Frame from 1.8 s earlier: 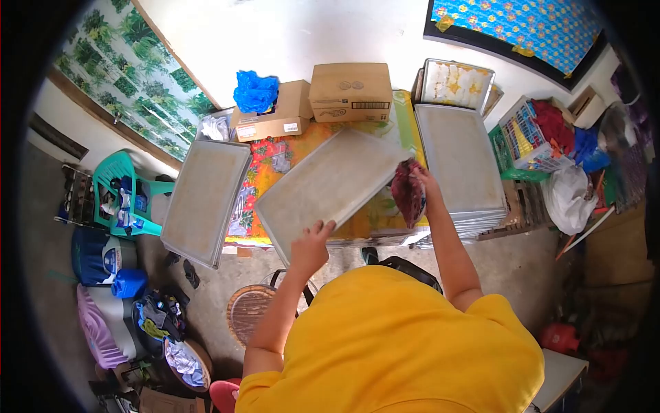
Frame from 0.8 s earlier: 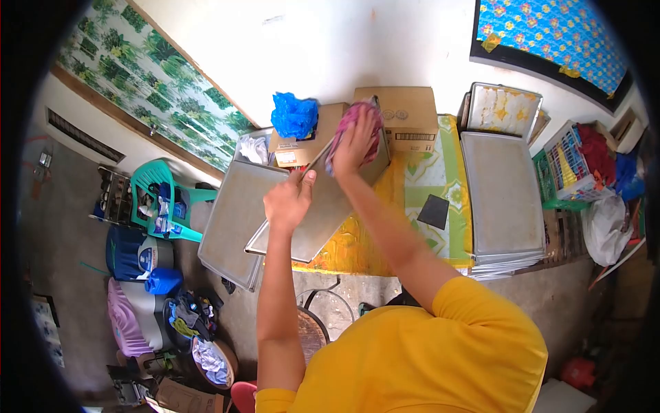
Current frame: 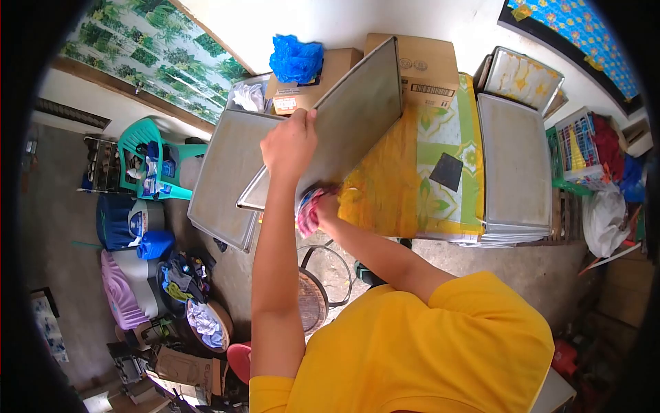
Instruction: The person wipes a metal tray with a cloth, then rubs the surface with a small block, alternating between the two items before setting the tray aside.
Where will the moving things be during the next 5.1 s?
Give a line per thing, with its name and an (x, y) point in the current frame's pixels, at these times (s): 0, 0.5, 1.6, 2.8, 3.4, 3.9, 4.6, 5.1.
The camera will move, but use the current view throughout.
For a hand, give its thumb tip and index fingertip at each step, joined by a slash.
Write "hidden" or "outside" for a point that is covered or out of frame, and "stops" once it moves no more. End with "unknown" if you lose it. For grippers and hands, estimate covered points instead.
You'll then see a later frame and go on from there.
metal baking tray: (335, 129) (335, 137) (352, 148) (354, 138) (350, 141) (344, 142) (340, 152) (336, 167)
red patterned cloth: (309, 209) (372, 201) (417, 129) (358, 148) (356, 168) (353, 142) (400, 87) (406, 156)
left hand: (312, 113)/(302, 125) (308, 115)/(300, 122) (326, 127)/(315, 132) (320, 121)/(309, 133) (317, 115)/(307, 126) (317, 118)/(305, 129) (311, 125)/(301, 137) (297, 146)/(291, 160)
right hand: (327, 189)/(325, 195) (368, 175)/(357, 186) (419, 101)/(423, 99) (336, 164)/(329, 150) (355, 166)/(352, 150) (351, 140)/(350, 121) (398, 80)/(400, 66) (412, 137)/(413, 130)

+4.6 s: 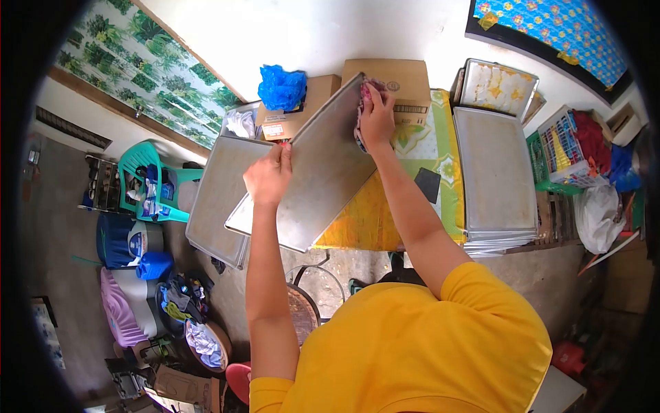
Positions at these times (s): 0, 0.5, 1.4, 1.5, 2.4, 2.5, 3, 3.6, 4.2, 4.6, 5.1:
metal baking tray: (315, 170) (313, 185) (323, 168) (325, 170) (321, 156) (320, 158) (315, 163) (319, 170) stops
red patterned cloth: (368, 108) (384, 173) (314, 256) (315, 272) (314, 180) (310, 183) (301, 215) (314, 237) (302, 214) (328, 153) (378, 95)
left hand: (287, 148)/(280, 159) (278, 167)/(274, 180) (300, 141)/(290, 154) (303, 141)/(291, 153) (298, 141)/(293, 150) (297, 143)/(291, 153) (295, 145)/(290, 155) (303, 150)/(296, 158) (304, 150)/(297, 156) (306, 144)/(305, 158) (307, 150)/(299, 160)
right hand: (366, 103)/(367, 90) (388, 155)/(390, 148) (315, 234)/(310, 236) (306, 256)/(303, 257) (268, 217)/(276, 185) (263, 227)/(269, 194) (273, 244)/(263, 230) (320, 246)/(312, 234) (260, 248)/(248, 243) (306, 183)/(296, 180) (375, 97)/(372, 78)

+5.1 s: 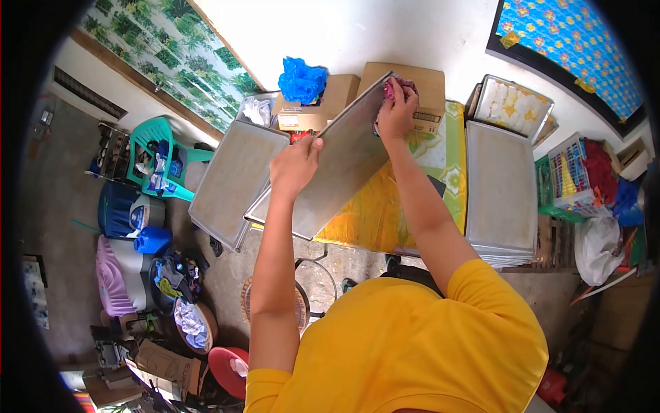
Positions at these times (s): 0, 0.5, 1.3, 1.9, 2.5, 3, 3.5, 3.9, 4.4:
red patterned cloth: (394, 98) (387, 167) (307, 264) (344, 164) (362, 134) (349, 130) (375, 173) (298, 269) (372, 158)
left hand: (319, 141)/(311, 150) (314, 137)/(307, 146) (314, 136)/(305, 139) (311, 134)/(302, 139) (310, 134)/(300, 143) stops
right hand: (391, 99)/(390, 81) (398, 148)/(397, 145) (300, 253)/(302, 252) (320, 181)/(328, 161) (334, 149)/(347, 133) (322, 152)/(337, 128) (372, 164)/(385, 166) (291, 260)/(291, 264) (364, 160)/(375, 140)

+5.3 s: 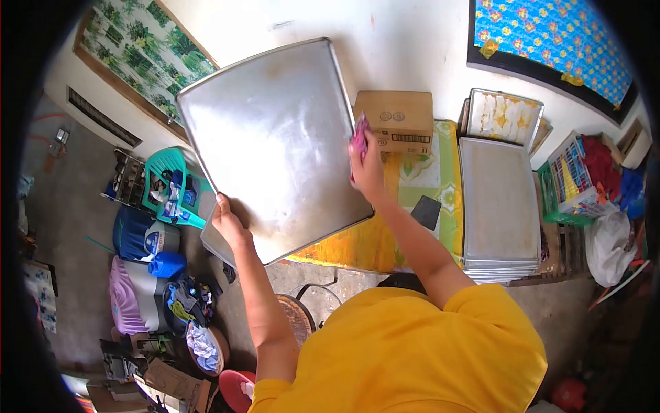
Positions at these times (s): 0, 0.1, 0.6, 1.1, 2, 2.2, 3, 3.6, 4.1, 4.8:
metal baking tray: (276, 150) (268, 149) (281, 172) (294, 180) (278, 170) (285, 164) (284, 200) (300, 201) stops
red patterned cloth: (360, 142) (362, 165) (392, 178) (347, 116) (320, 243) (292, 271) (373, 168) (366, 153) (329, 132) (263, 242)
left hand: (219, 195)/(231, 194) (215, 200)/(227, 197) (229, 221)/(240, 229) (239, 226)/(251, 230) (236, 207)/(247, 205) (243, 203)/(255, 202) (244, 198)/(247, 211) (281, 190)/(276, 203) (283, 181)/(279, 197) (283, 190)/(294, 192)
right hand: (351, 148)/(364, 132) (355, 176)/(367, 157) (389, 179)/(396, 160) (340, 108)/(348, 92) (322, 255)/(327, 247) (297, 282)/(296, 267) (373, 172)/(378, 164) (365, 149)/(368, 147) (326, 136)/(331, 123) (266, 258)/(253, 239)

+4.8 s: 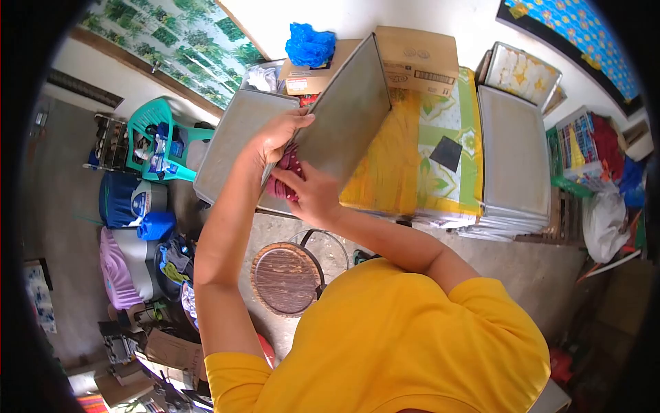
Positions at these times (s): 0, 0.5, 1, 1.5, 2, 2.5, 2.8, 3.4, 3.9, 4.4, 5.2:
metal baking tray: (332, 126) (338, 131) (350, 135) (365, 142) (265, 132) (253, 163) (245, 151) (251, 153) (252, 153) (245, 149) (244, 150)
red patterned cloth: (286, 176) (293, 202) (394, 143) (445, 81) (382, 122) (326, 142) (315, 141) (271, 147) (299, 171) (309, 146) (386, 97)
left hand: (314, 111)/(322, 115) (317, 114)/(326, 115) (327, 122)/(324, 119) (340, 139)/(336, 135) (237, 146)/(233, 144) (266, 180)/(264, 170) (268, 172)/(255, 158) (227, 212)/(238, 213) (228, 211)/(227, 213) (228, 206)/(215, 199) (460, 180)/(453, 170)
right hand: (288, 196)/(275, 172) (293, 223)/(284, 219) (384, 161)/(399, 137) (440, 75)/(442, 73) (373, 97)/(376, 103) (308, 119)/(310, 126) (293, 116)/(295, 124) (267, 158)/(264, 137) (276, 154)/(287, 151) (293, 142)/(308, 128) (514, 146)/(529, 144)

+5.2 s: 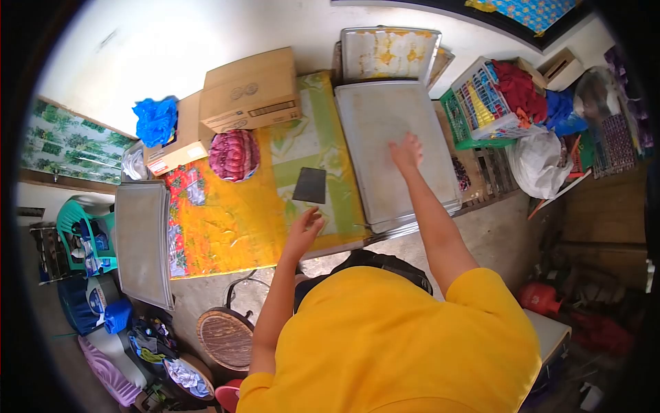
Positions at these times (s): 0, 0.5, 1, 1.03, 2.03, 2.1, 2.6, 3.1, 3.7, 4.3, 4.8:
metal baking tray: (396, 152) (399, 152) (399, 155) (398, 155) (243, 230) (239, 235) (219, 241) (227, 238) (233, 233) stops
small dark flat block: (309, 185) (309, 185) (309, 185) (309, 185) (309, 185) (309, 185) (309, 185) (308, 172) (224, 211) (211, 207) (198, 258)
left hand: (322, 220)/(316, 207) (380, 187)/(358, 182) (373, 179)/(370, 182) (371, 179)/(367, 182) (209, 284)/(211, 285) (205, 291)/(201, 295) (210, 302)/(204, 296) (212, 301)/(204, 292) (218, 297)/(212, 288) (219, 296)/(212, 289) (222, 298)/(214, 294)
right hand: (390, 143)/(410, 132) (435, 147)/(448, 146) (443, 140)/(448, 148) (443, 140)/(448, 149) (287, 208)/(290, 214) (279, 215)/(283, 221) (281, 212)/(298, 202) (300, 179)/(331, 166) (229, 220)/(229, 201) (215, 215)/(220, 201) (205, 264)/(199, 250)

